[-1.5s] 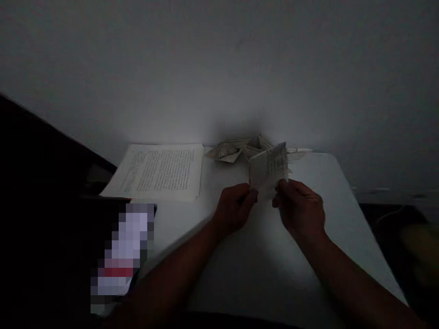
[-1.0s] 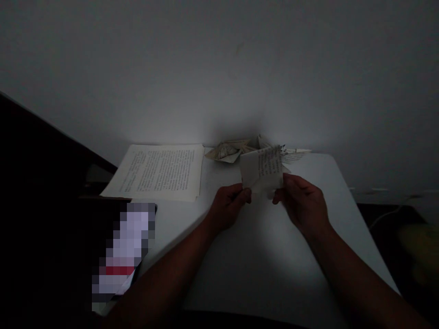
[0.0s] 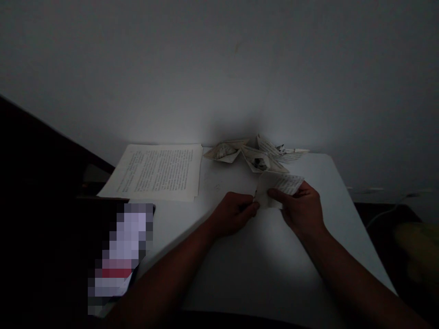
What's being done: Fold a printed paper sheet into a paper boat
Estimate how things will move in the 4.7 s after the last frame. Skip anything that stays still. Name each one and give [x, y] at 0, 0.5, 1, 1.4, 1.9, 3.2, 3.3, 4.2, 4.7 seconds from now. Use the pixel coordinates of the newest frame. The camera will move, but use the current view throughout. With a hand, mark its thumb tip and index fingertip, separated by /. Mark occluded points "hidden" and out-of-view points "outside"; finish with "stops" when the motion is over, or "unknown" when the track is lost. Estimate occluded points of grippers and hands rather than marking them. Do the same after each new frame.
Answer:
folded printed paper sheet: [276, 190] [273, 190] [270, 192] [262, 215] [256, 225] [257, 221] [258, 220] [246, 212] [246, 210]
left hand: [259, 206]/[249, 218] [258, 205]/[248, 218] [256, 207]/[247, 220] [239, 215]/[234, 225] [241, 212]/[238, 214] [240, 216]/[239, 215] [241, 216]/[239, 216] [237, 194]/[234, 198] [238, 190]/[236, 194]
right hand: [270, 192]/[277, 181] [286, 178]/[287, 175] [288, 183]/[290, 182] [269, 198]/[270, 198] [248, 204]/[251, 205] [248, 195]/[254, 193] [252, 191]/[256, 190] [257, 196]/[256, 197] [265, 199]/[261, 199]

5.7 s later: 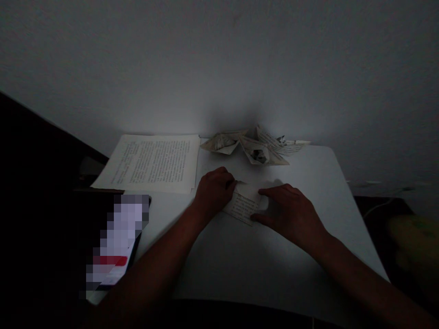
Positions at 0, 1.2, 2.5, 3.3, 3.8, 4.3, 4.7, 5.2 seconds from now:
folded printed paper sheet: [244, 202] [241, 203] [242, 202] [248, 208] [260, 213] [257, 196] [260, 189] [263, 172]
left hand: [235, 182]/[234, 186] [234, 182]/[234, 187] [235, 182]/[233, 187] [244, 189]/[243, 193] [252, 196]/[250, 200] [244, 187]/[244, 190] [242, 178]/[238, 185] [234, 169]/[231, 174]
right hand: [255, 215]/[258, 195] [256, 212]/[259, 194] [261, 210]/[262, 192] [263, 194]/[261, 188] [267, 193]/[268, 198] [281, 186]/[282, 192] [277, 189]/[282, 179] [279, 198]/[271, 193]

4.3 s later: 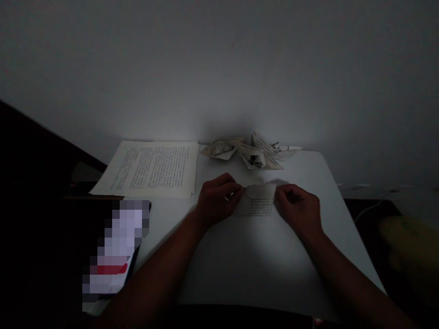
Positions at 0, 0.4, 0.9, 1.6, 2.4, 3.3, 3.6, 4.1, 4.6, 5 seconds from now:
folded printed paper sheet: [256, 200] [259, 193] [261, 177] [267, 178] [268, 174] [275, 181] [271, 181] [269, 178] [270, 190] [265, 191]
left hand: [244, 191]/[244, 194] [242, 183]/[238, 189] [234, 174]/[231, 179] [261, 203]/[250, 209] [272, 202]/[262, 204] [269, 210]/[263, 210] [259, 208]/[251, 207] [262, 205]/[257, 205] [259, 217]/[255, 213] [248, 213]/[245, 213]
right hand: [278, 190]/[279, 196] [274, 192]/[279, 183] [276, 201]/[269, 197] [287, 185]/[286, 187] [277, 193]/[279, 196] [279, 194]/[277, 196] [300, 182]/[298, 198] [278, 199]/[271, 201] [290, 192]/[279, 193] [284, 202]/[276, 201]

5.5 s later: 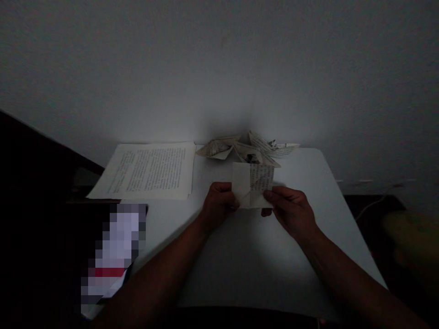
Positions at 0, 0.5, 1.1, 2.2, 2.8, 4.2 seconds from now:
folded printed paper sheet: [252, 186] [258, 192] [261, 194] [261, 192] [261, 189] [250, 211]
left hand: [235, 202]/[236, 203] [238, 205]/[236, 208] [240, 206]/[241, 209] [244, 204]/[234, 207] [244, 204]/[243, 204] [254, 207]/[242, 185]
right hand: [264, 195]/[263, 199] [262, 194]/[260, 187] [263, 192]/[266, 188] [280, 187]/[277, 185] [274, 188]/[269, 183] unknown

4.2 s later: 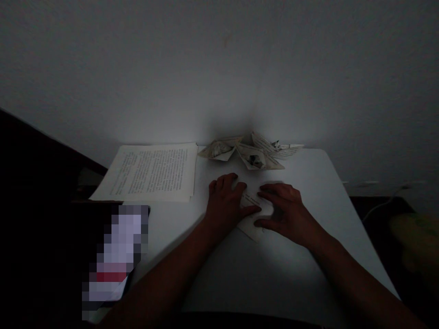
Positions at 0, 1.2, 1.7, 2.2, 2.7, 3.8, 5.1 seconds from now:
folded printed paper sheet: [254, 214] [252, 214] [256, 218] [265, 200] [262, 200] [262, 192] [265, 193]
left hand: [257, 210]/[245, 187] [254, 200]/[250, 198] [259, 207]/[253, 208] [251, 191]/[252, 192] [247, 190]/[246, 185] [242, 190]/[241, 188] [246, 195]/[244, 189]

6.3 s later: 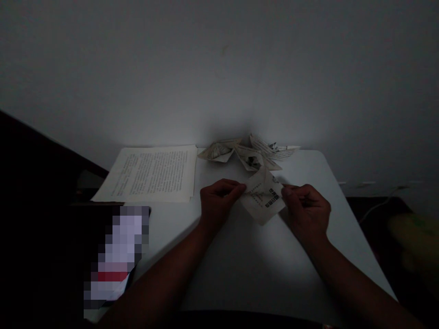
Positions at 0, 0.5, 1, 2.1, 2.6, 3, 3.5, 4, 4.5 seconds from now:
left hand: [245, 186]/[242, 193] [248, 190]/[237, 197] [247, 188]/[239, 192] [249, 190]/[247, 190] [246, 187]/[246, 194] [250, 195]/[245, 185] [247, 191]/[247, 187] [246, 189]/[244, 185] [249, 191]/[248, 188]
right hand: [284, 190]/[288, 200] [284, 191]/[290, 200] [286, 192]/[292, 200] [293, 191]/[299, 198] stops

